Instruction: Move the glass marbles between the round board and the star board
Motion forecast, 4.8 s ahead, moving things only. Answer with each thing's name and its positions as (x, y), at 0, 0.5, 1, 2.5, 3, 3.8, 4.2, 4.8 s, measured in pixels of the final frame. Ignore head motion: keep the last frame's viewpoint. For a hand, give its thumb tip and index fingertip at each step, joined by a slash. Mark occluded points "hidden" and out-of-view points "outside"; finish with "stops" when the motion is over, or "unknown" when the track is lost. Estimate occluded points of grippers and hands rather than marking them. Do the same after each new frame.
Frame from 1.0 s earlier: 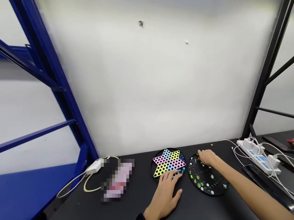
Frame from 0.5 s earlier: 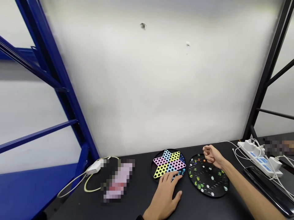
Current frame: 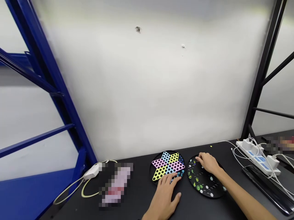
left hand: (179, 192)/(182, 179) (179, 195)/(182, 180) (180, 200)/(182, 182) (177, 191)/(180, 189) stops
right hand: (198, 157)/(201, 161) (198, 144)/(198, 149) (161, 147)/(168, 152) (169, 154)/(166, 154) (204, 150)/(200, 149) (211, 153)/(213, 155) (211, 153)/(213, 159) (215, 156)/(217, 164)

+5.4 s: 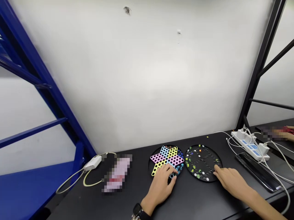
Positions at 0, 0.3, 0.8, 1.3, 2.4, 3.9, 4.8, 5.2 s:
left hand: (175, 175)/(178, 175) (175, 176)/(178, 175) (175, 177)/(177, 175) (175, 176)/(177, 176) (174, 173)/(177, 174) (150, 162)/(153, 163) (155, 165)/(158, 169) (157, 164)/(158, 167)
right hand: (215, 172)/(217, 174) (214, 159)/(217, 167) (202, 139)/(203, 146) unknown

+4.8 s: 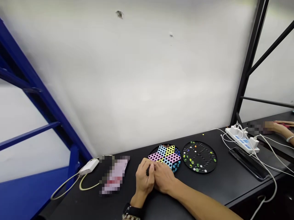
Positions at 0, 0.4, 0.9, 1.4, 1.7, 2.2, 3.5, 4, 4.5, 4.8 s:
left hand: (152, 164)/(155, 168) (154, 163)/(155, 166) (165, 172)/(165, 164) (164, 172)/(164, 166) (164, 172)/(164, 166) (163, 169)/(164, 166) (163, 167)/(164, 165) (164, 167)/(165, 164) (163, 168)/(164, 167) (158, 165)/(159, 162)
right hand: (149, 178)/(148, 168) (158, 171)/(156, 165) (195, 159)/(193, 155) (189, 160)/(187, 160) (195, 145)/(193, 147) (187, 164)/(192, 166) (203, 133)/(201, 139) (209, 151)/(210, 151) (189, 139)/(190, 144) (185, 147)/(189, 152)

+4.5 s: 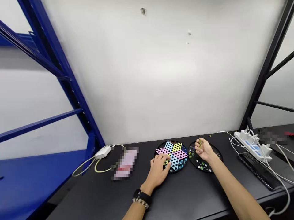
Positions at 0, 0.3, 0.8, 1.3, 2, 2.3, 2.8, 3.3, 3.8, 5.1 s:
left hand: (170, 162)/(171, 161) (165, 158)/(167, 155) (158, 159)/(159, 154) (153, 152)/(154, 149) (149, 151)/(151, 149) (149, 151)/(151, 149) (148, 151)/(151, 149) (149, 152)/(151, 151) (156, 155)/(156, 153) (155, 154)/(155, 153)
right hand: (197, 137)/(198, 142) (192, 144)/(195, 150) (190, 152)/(192, 155) (175, 141)/(176, 147) (153, 153)/(153, 151) (152, 152)/(152, 150) (150, 151)/(151, 150) (151, 151)/(151, 151) (195, 161)/(198, 157) (196, 148)/(199, 152)

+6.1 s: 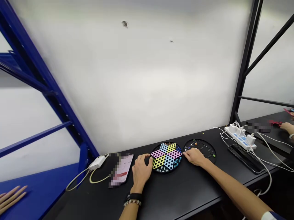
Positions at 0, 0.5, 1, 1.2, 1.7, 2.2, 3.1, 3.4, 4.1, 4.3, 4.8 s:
star-pattern Chinese checkers board: (166, 156) (166, 156) (166, 156) (166, 156) (166, 156) (166, 156) (167, 162) (167, 161) (165, 160) (166, 160) (168, 162)
left hand: (149, 159)/(150, 157) (151, 158)/(152, 157) (152, 159)/(152, 158) (151, 159)/(152, 158) (154, 164)/(153, 158) (154, 164)/(154, 158) (151, 169)/(155, 162) (151, 167)/(155, 161) (151, 164)/(155, 161) (152, 164)/(156, 161) (156, 164)/(157, 155)

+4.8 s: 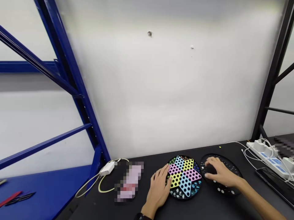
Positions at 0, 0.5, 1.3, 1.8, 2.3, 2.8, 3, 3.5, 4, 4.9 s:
star-pattern Chinese checkers board: (184, 175) (184, 175) (184, 175) (184, 175) (184, 175) (184, 175) (184, 175) (184, 175) (187, 182) (188, 183)
round black board lid with printed top: (221, 174) (226, 165) (184, 178) (184, 178) (185, 178) (188, 179) (205, 145) (220, 166) stops
left hand: (169, 177)/(170, 166) (166, 172)/(169, 165) (172, 181)/(169, 167) (175, 183)/(170, 167) (175, 184)/(171, 168) (167, 174)/(166, 161) (168, 173)/(168, 164) (170, 177)/(171, 172) stops
right hand: (208, 173)/(207, 168) (234, 154)/(232, 154) (188, 169)/(189, 158) (189, 170)/(190, 158) (190, 170)/(191, 158) (198, 157)/(197, 155) (223, 148)/(222, 147) (211, 176)/(206, 172) (196, 168)/(197, 167) (199, 168)/(200, 177)

